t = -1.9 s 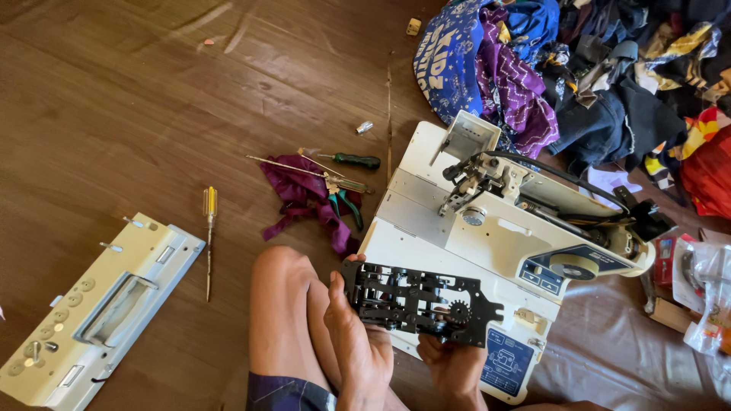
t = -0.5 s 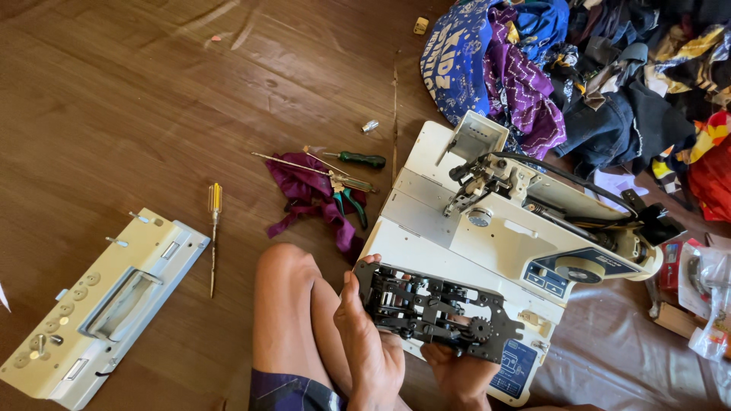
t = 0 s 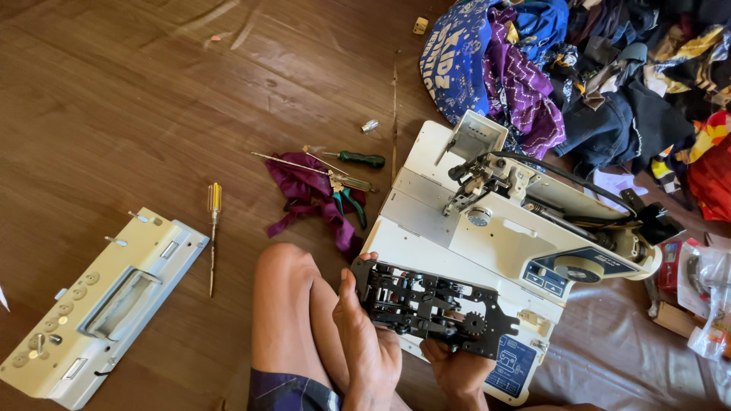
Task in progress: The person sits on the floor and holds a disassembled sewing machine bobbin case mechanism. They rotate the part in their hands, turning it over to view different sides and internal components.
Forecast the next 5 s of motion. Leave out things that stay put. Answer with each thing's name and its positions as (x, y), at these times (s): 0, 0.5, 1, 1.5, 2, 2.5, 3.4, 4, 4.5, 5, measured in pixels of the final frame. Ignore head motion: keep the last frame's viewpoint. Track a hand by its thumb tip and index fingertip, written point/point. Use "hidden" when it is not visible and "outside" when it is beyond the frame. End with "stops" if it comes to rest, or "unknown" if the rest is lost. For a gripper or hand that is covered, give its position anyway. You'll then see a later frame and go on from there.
left hand: (346, 273)/(367, 259) (342, 270)/(364, 256) (346, 272)/(367, 260) (349, 273)/(371, 260) (347, 274)/(372, 259) (357, 269)/(385, 256) (348, 273)/(374, 259) (347, 274)/(376, 261) (354, 271)/(385, 257) (352, 271)/(379, 255)
right hand: (476, 315)/(455, 342) (470, 314)/(446, 319) (482, 325)/(454, 321) (444, 349)/(458, 323) (467, 323)/(456, 333) (475, 329)/(459, 336) (485, 325)/(452, 320) (476, 326)/(463, 322) (482, 322)/(460, 350) (467, 324)/(459, 340)

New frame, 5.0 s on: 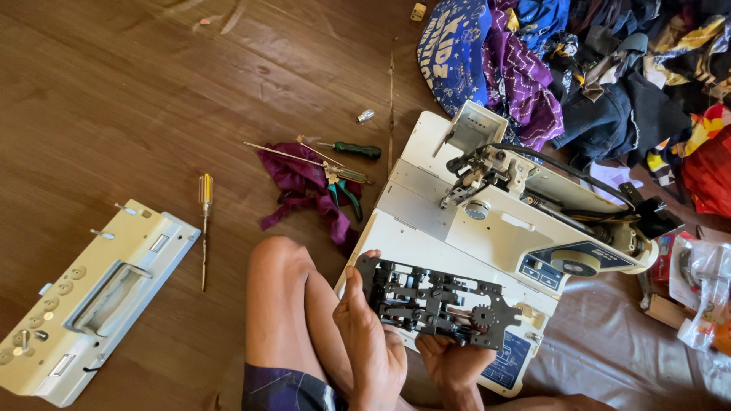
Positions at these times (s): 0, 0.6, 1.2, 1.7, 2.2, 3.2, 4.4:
left hand: (350, 269)/(378, 252) (339, 272)/(363, 254) (340, 274)/(364, 260) (334, 270)/(355, 253) stops
right hand: (465, 321)/(457, 337) (456, 310)/(440, 316) (466, 319)/(452, 337) (454, 308)/(450, 330) (460, 306)/(451, 331) (455, 310)/(446, 339) (451, 310)/(445, 337)

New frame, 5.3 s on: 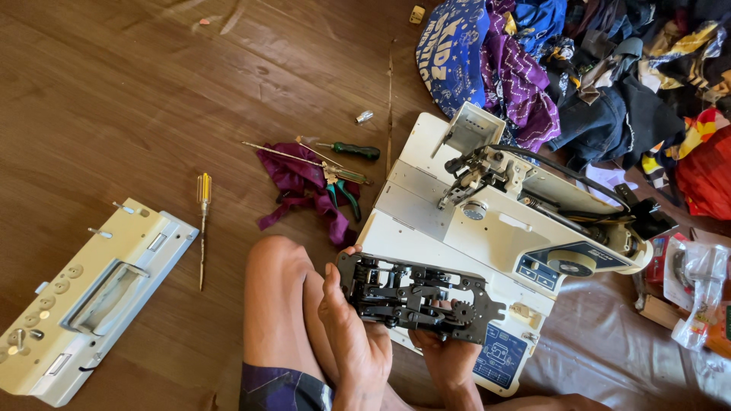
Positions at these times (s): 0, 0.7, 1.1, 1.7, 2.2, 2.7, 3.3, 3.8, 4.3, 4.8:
black metal sewing machine gear mechanism: (418, 297) (422, 297) (420, 298) (432, 305) (435, 305) (437, 313) (424, 331) (422, 337) (417, 332) (418, 331)
left hand: (329, 265)/(352, 251) (333, 266)/(355, 250) (330, 268)/(355, 251) (338, 275)/(368, 257) (343, 273)/(374, 257) (345, 239)/(399, 231) (372, 287)/(385, 233) (446, 387)/(392, 241) (435, 357)/(374, 239) (433, 358)/(381, 242)
right hand: (450, 305)/(444, 337) (467, 304)/(445, 335) (463, 304)/(433, 322) (471, 312)/(447, 344) (470, 313)/(451, 313) (465, 400)/(455, 384) (472, 369)/(455, 344) (459, 384)/(446, 361) (458, 393)/(464, 350) (459, 375)/(453, 360)

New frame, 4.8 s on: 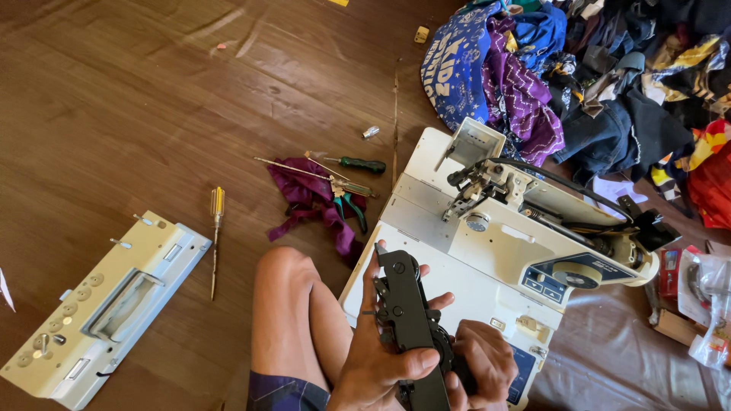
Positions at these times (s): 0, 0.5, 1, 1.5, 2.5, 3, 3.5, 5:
black metal sewing machine gear mechanism: (415, 331) (412, 332) (413, 334) (411, 331) (415, 331) (417, 335) (422, 340) (459, 336)
left hand: (426, 353)/(381, 247) (425, 357)/(384, 250) (430, 357)/(375, 253) (427, 352)/(377, 244) (435, 351)/(386, 242) (439, 355)/(389, 244) (446, 358)/(392, 247) (464, 365)/(431, 285)
right hand: (453, 373)/(450, 360) (452, 374)/(462, 378) (465, 373)/(458, 360) (471, 317)/(469, 296) (441, 321)/(434, 311) (445, 331)/(439, 315) (448, 334)/(441, 322) (473, 335)/(471, 325)

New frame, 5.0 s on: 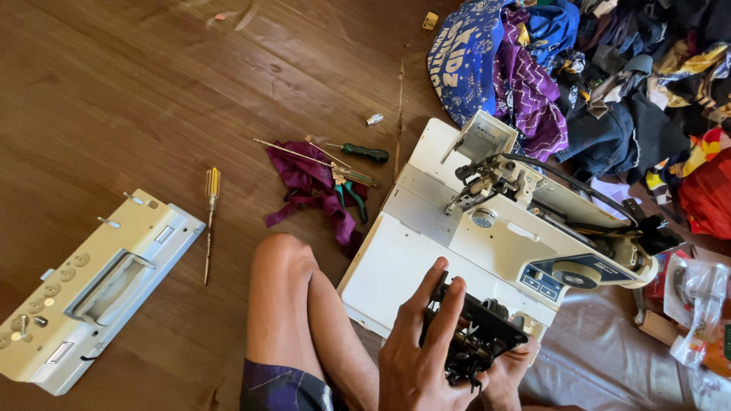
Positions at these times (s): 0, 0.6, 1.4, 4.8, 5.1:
black metal sewing machine gear mechanism: (471, 335) (417, 316) (476, 278) (409, 312) (417, 309)
left hand: (478, 365)/(456, 283) (453, 316)/(347, 250) (405, 310)/(417, 268) (335, 336)/(363, 302) (335, 326)/(359, 296)
right hand: (479, 332)/(478, 322) (522, 381)/(474, 309) (542, 283)/(515, 281) unknown

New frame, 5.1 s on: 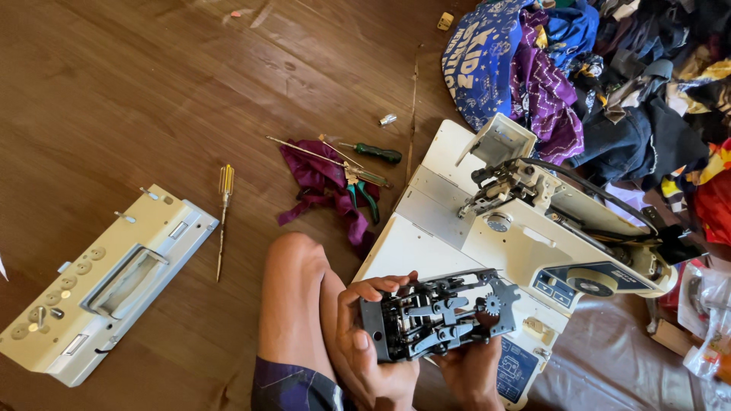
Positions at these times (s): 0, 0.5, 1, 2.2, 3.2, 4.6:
left hand: (363, 332)/(384, 302) (360, 324)/(381, 297) (369, 326)/(386, 298) (352, 327)/(376, 297) (369, 325)/(389, 295) (382, 329)/(405, 299)
right hand: (479, 311)/(463, 333) (483, 312)/(463, 336) (466, 310)/(453, 326) (480, 312)/(461, 343) (474, 312)/(451, 313) (481, 314)/(437, 310)

